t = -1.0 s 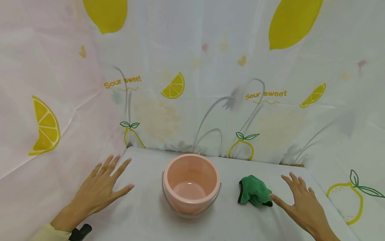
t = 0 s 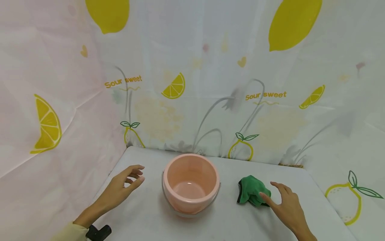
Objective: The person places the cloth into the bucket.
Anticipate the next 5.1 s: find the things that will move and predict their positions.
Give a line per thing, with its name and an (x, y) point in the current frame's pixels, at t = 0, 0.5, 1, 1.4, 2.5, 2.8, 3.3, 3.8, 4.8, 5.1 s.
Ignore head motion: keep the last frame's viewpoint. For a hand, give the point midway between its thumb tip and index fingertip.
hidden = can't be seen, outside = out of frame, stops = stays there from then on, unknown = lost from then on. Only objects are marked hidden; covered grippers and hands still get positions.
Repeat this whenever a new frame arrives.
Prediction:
green cloth with black trim: (253, 191) (253, 191) (253, 191) (250, 188) (249, 189) (250, 189) (254, 186) (254, 183) (246, 175) (238, 174)
left hand: (140, 173) (151, 172) (160, 173) (164, 174) (166, 174) stops
right hand: (264, 189) (257, 188) (252, 186) (247, 185) (248, 188) (250, 189) (254, 185) (253, 181) (243, 172) (236, 172)

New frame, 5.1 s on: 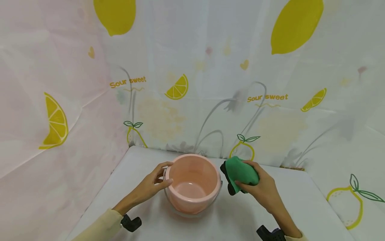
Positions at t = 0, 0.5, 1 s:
green cloth with black trim: (239, 174) (221, 171) (204, 173)
right hand: (237, 172) (218, 169) (201, 171)

